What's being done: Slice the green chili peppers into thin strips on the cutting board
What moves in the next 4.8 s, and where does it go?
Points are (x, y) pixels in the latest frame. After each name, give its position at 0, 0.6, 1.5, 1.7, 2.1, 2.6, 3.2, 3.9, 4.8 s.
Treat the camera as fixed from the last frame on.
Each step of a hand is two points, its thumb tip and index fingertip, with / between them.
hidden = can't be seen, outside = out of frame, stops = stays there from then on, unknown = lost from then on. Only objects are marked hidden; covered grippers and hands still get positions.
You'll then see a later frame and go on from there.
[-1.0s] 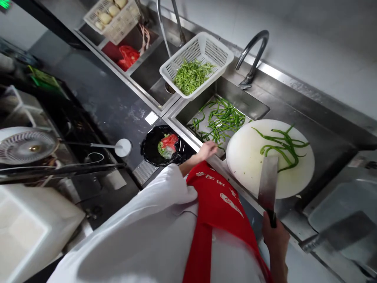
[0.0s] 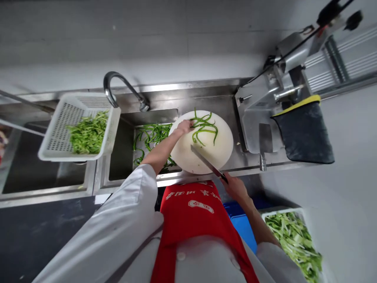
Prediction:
steel cleaver with black handle: (204, 160) (210, 165) (193, 163) (194, 159) (197, 155) (199, 161) (213, 161) (210, 158) (216, 165)
green chili pepper: (192, 121) (196, 124) (175, 165) (179, 164) (181, 153) (181, 156) (189, 155) (188, 154) (191, 155)
left hand: (192, 128)/(193, 126) (200, 129)/(200, 129) (162, 166)/(164, 165) (172, 171)/(172, 167) (179, 163)/(179, 168) (175, 160)/(174, 166) (185, 138)/(184, 139) (176, 152)/(178, 151) (185, 155)/(188, 148)
right hand: (222, 180)/(224, 179) (222, 181)/(223, 181) (198, 189)/(202, 186) (197, 187)/(202, 185) (196, 186)/(201, 183) (200, 189)/(205, 186) (211, 191)/(214, 191) (207, 189)/(210, 189) (206, 191)/(209, 193)

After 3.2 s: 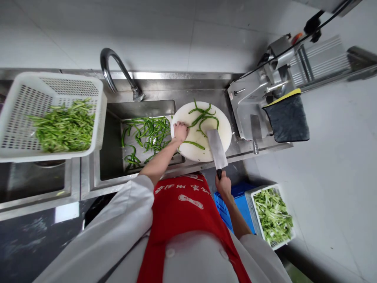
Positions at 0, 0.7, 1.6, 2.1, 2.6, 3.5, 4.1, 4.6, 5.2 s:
steel cleaver with black handle: (217, 149) (213, 146) (219, 152) (207, 152) (196, 151) (213, 145) (203, 138) (201, 140) (192, 135)
green chili pepper: (194, 144) (193, 144) (196, 144) (192, 147) (188, 146) (197, 152) (192, 145) stops
left hand: (190, 127)/(187, 129) (182, 142)/(183, 141) (191, 144)/(192, 137) (191, 146)/(190, 141) (159, 147)/(161, 144) (194, 157)/(196, 152) (188, 148)/(192, 144) (196, 145)/(196, 144) (196, 144)/(196, 144)
right hand: (218, 175)/(220, 175) (214, 174)/(216, 174) (213, 176)/(215, 178) (209, 178)/(210, 175) (205, 177)/(205, 175) (232, 155)/(234, 157) (219, 148)/(220, 148) (217, 150)/(216, 149) (208, 146)/(210, 146)

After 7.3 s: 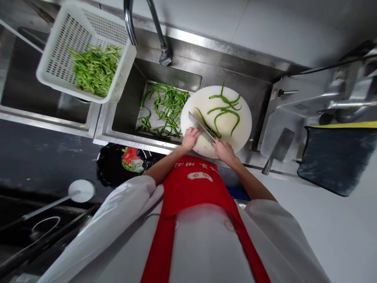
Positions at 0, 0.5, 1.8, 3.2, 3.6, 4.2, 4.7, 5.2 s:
steel cleaver with black handle: (201, 127) (202, 129) (192, 140) (204, 133) (201, 127) (203, 125) (197, 123) (202, 124)
green chili pepper: (201, 117) (201, 117) hidden (196, 130) (195, 128) (196, 126) stops
right hand: (213, 142)/(215, 142) (215, 144)/(216, 144) (205, 148)/(206, 148) (214, 151)/(214, 150) (210, 147)/(210, 148) (211, 145)/(211, 145) (204, 144)/(206, 141) (210, 143)/(210, 142)

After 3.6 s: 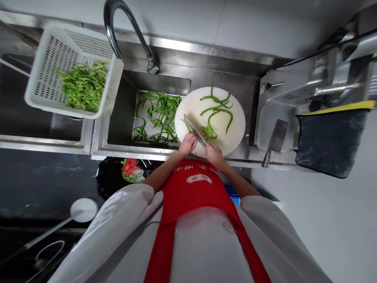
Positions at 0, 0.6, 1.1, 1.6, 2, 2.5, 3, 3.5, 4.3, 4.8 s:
steel cleaver with black handle: (196, 130) (198, 127) (192, 126) (196, 126) (193, 124) (194, 124) (189, 139) (202, 130) (206, 131) (202, 129)
green chili pepper: (190, 131) (190, 130) (190, 129) (190, 128) (189, 127) (188, 124) hidden hidden hidden hidden
green chili pepper: (210, 108) (210, 108) (210, 108) (210, 108) (210, 108) (210, 108) (210, 108) (190, 97) (195, 126) (194, 126)
left hand: (197, 140)/(199, 139) (191, 134)/(193, 134) (191, 134)/(194, 133) (193, 134)/(195, 133) (192, 133)/(195, 132) (190, 129)/(193, 129) (205, 105)/(205, 106) (188, 116)/(191, 112) (201, 137)/(202, 137) (200, 137)/(202, 136)
right hand: (207, 148)/(208, 149) (208, 146)/(208, 146) (202, 146)/(202, 143) (207, 144)/(207, 144) (204, 141)/(204, 141) (204, 141)/(205, 141) (201, 146)/(202, 147) (211, 145)/(211, 146) (215, 150)/(216, 150) (211, 148)/(211, 148)

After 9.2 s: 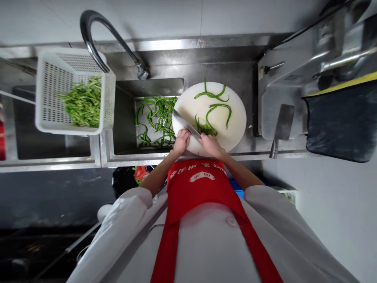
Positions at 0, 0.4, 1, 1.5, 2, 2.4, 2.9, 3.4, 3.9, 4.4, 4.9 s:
steel cleaver with black handle: (186, 125) (187, 137) (207, 127) (198, 132) (197, 130) (196, 129) (199, 129) (194, 128) (195, 133) (192, 132) (187, 129)
green chili pepper: (207, 116) (209, 113) (198, 132) (191, 135) (190, 135) (188, 135) (192, 135) (189, 134) (191, 136) (190, 137) (187, 135)
left hand: (189, 136)/(192, 135) (213, 103)/(210, 109) (197, 132)/(199, 129) (198, 139)/(200, 138) (198, 139)/(200, 138) (198, 140)/(200, 139) (196, 137)/(198, 137) (194, 138)/(197, 136) (194, 140)/(197, 137) (193, 142)/(196, 139) (190, 139)/(193, 138)
right hand: (201, 141)/(202, 141) (200, 148)/(201, 148) (216, 142)/(217, 142) (211, 150)/(211, 148) (208, 146)/(209, 146) (207, 145)/(208, 145) (211, 147)/(212, 146) (206, 146)/(207, 146) (209, 150)/(210, 150) (204, 147)/(206, 147) (203, 146)/(204, 145)

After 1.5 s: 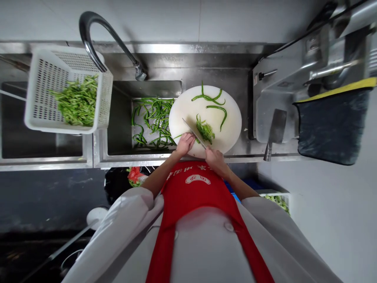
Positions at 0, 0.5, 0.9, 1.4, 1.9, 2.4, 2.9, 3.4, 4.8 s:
steel cleaver with black handle: (195, 132) (193, 130) (193, 129) (196, 129) (191, 128) (192, 134) (188, 133) (183, 129) (189, 140)
left hand: (195, 139)/(197, 138) (195, 140)/(197, 139) (194, 140)/(197, 139) (192, 138)/(194, 137) (190, 138)/(193, 136) (191, 140)/(194, 138) (190, 142)/(193, 140) (187, 140)/(189, 138) (211, 102)/(211, 106)
right hand: (207, 150)/(207, 149) (204, 147)/(205, 147) (203, 146)/(204, 145) (207, 147)/(208, 147) (202, 146)/(203, 146) (205, 150)/(207, 151) (200, 147)/(202, 148) (199, 146)/(201, 146) (201, 150)/(202, 150)

